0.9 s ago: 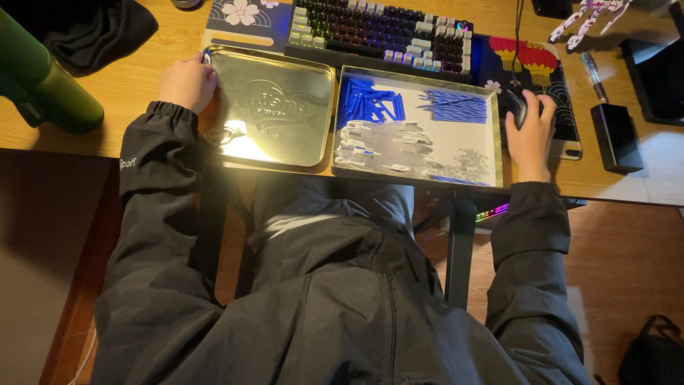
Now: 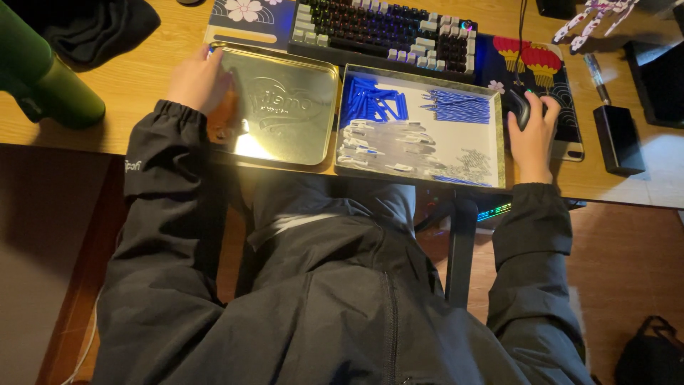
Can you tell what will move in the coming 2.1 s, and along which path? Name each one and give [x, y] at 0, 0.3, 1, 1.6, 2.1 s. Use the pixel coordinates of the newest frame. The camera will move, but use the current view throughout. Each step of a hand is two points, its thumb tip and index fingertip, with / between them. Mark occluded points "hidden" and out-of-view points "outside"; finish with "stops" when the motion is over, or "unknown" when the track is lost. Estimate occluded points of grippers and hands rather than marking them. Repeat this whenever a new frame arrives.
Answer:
translucent white pen barrel: hidden hidden hidden [370, 100] [416, 192]
black computer mouse: [518, 106] [523, 104] [537, 107] [530, 111] [529, 110]
left hand: [224, 74]/[219, 57] [288, 89]/[286, 63] [377, 136]/[372, 132] [346, 128]/[345, 117] [397, 225]/[416, 197]
right hand: [511, 114]/[526, 95] [517, 114]/[532, 93] [524, 123]/[545, 99] [520, 119]/[540, 99] [521, 118]/[540, 97]

